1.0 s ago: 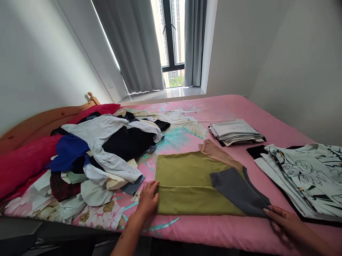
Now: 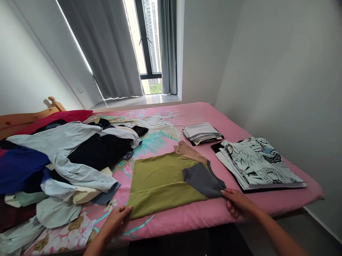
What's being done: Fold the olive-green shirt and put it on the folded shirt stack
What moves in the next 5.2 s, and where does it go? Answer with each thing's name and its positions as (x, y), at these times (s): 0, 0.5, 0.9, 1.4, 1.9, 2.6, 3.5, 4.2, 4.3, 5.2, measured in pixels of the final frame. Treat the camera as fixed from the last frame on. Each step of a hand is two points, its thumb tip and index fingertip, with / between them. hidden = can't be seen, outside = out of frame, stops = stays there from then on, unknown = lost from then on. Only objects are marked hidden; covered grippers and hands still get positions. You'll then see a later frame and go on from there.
left hand: (134, 205)/(129, 213) (131, 214)/(125, 220) (131, 214)/(129, 219) (132, 208)/(132, 213) (132, 206)/(131, 211) (132, 208)/(131, 212) (150, 214)/(155, 201) (192, 197)/(192, 178) (186, 194)/(186, 178) (139, 164)/(141, 161)
right hand: (220, 190)/(226, 196) (223, 196)/(230, 202) (223, 199)/(229, 204) (223, 199)/(231, 207) (226, 199)/(233, 207) (232, 198)/(234, 201) (195, 193)/(189, 188) (198, 185)/(196, 173) (198, 184)/(197, 173) (185, 146)/(186, 147)

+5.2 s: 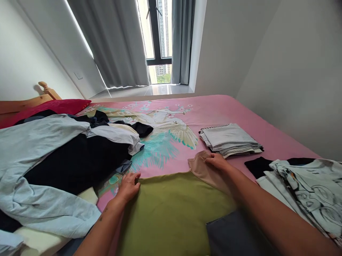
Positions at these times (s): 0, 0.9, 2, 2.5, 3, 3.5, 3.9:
olive-green shirt with gray and tan sleeves: (184, 217) outside outside (192, 243) outside outside (190, 254)
left hand: (137, 182)/(141, 176) outside outside/(125, 252) (125, 196)/(127, 191) (124, 238)/(131, 234) (124, 249)/(131, 243) (121, 200)/(122, 192)
right hand: (206, 160)/(206, 160) outside/(248, 249) outside (235, 169)/(229, 167) (252, 238)/(246, 231) (258, 243)/(250, 236) (241, 174)/(236, 167)

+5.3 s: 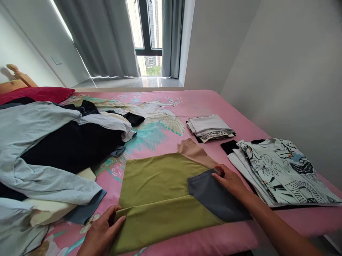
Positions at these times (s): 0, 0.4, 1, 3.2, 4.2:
right hand: (214, 173)/(215, 169) (246, 220)/(250, 218) (251, 219)/(253, 225) (246, 222)/(255, 234) (238, 209)/(241, 211)

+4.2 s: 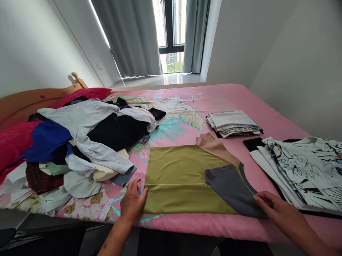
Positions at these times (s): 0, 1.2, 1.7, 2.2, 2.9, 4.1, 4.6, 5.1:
olive-green shirt with gray and tan sleeves: (192, 179) (187, 175) (194, 186) (193, 186) (195, 186) (200, 180) stops
left hand: (146, 187)/(142, 179) (151, 151)/(154, 150) (145, 179)/(151, 179) (149, 187)/(153, 182) (156, 196)/(155, 179) (233, 170)/(235, 167) unknown
right hand: (254, 198)/(258, 201) (208, 136)/(208, 136) unknown

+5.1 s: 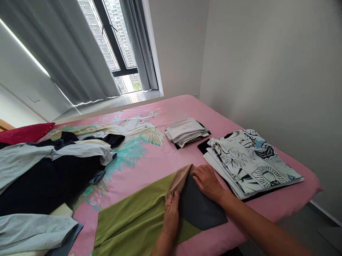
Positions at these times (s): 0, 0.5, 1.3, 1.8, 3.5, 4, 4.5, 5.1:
olive-green shirt with gray and tan sleeves: (155, 215) (156, 217) (159, 226) (152, 239) (160, 222) (158, 223) (180, 206) (185, 203)
left hand: (177, 191)/(180, 184) (202, 215)/(201, 198) outside/(89, 255) outside (94, 247)/outside unknown
right hand: (195, 178)/(192, 174) (200, 170)/(195, 165) (168, 206)/(168, 192) outside unknown

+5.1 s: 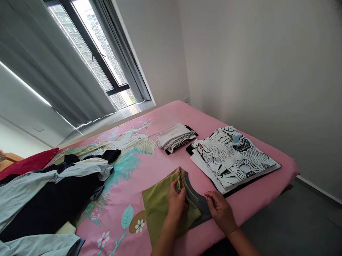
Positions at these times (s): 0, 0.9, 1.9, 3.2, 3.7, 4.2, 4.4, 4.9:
olive-green shirt with gray and tan sleeves: (171, 206) (172, 205) (166, 208) (170, 212) (167, 216) (169, 214) (169, 214) (116, 178)
left hand: (184, 187)/(178, 180) (191, 208)/(185, 189) (191, 208)/(184, 190) outside/(149, 245) (154, 248)/outside (156, 252)/outside (155, 253)/(158, 254) (88, 208)/(88, 207)
right hand: (209, 199)/(205, 196) (199, 185)/(197, 185) (167, 181)/(166, 176) (150, 204)/(147, 199) (140, 214)/(138, 207) (149, 202)/(143, 195) (149, 202)/(146, 200) (137, 163)/(137, 162)

